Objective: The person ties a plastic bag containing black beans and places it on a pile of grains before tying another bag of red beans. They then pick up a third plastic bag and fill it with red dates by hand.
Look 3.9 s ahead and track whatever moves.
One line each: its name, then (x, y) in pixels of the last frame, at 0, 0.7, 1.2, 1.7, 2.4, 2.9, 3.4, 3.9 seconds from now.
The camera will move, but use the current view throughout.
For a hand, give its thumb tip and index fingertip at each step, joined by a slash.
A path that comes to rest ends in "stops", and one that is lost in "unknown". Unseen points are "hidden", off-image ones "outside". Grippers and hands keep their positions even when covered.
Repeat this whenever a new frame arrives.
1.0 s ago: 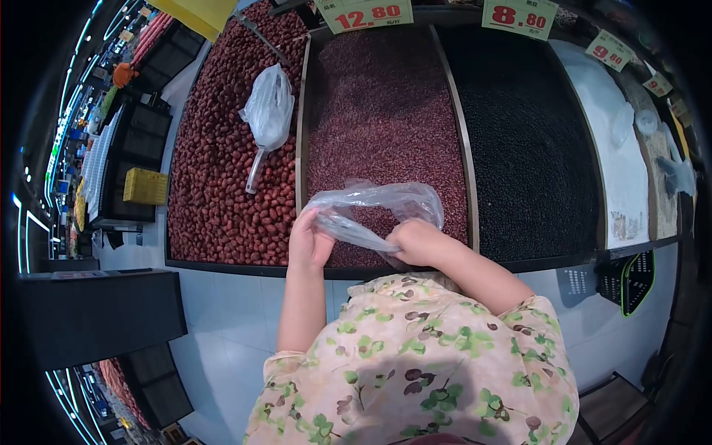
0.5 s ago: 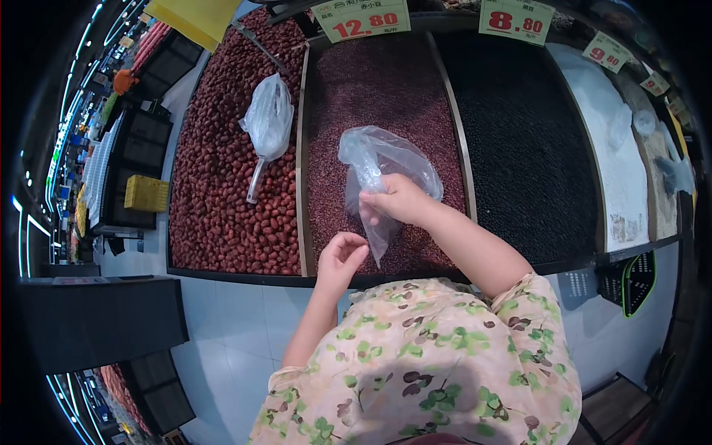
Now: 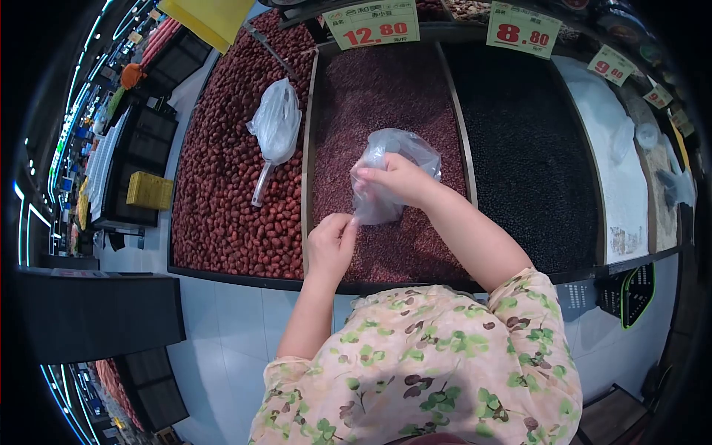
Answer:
clear plastic bag: (392, 169) (406, 167) (402, 173) (405, 176) (363, 180) (348, 176) (415, 186) (435, 237)
left hand: (352, 220)/(351, 220) (365, 193)/(361, 172) (379, 219)/(372, 208) (375, 216)/(372, 214) (287, 172)/(288, 172) (264, 176)/(261, 170) (354, 253)/(361, 241) (396, 269)/(399, 260)
right hand: (359, 174)/(356, 176) (383, 173)/(381, 179) (393, 162)/(386, 165) (408, 164)/(400, 166) (397, 174)/(389, 170) (395, 183)/(383, 178) (411, 214)/(407, 211) (390, 292)/(384, 286)

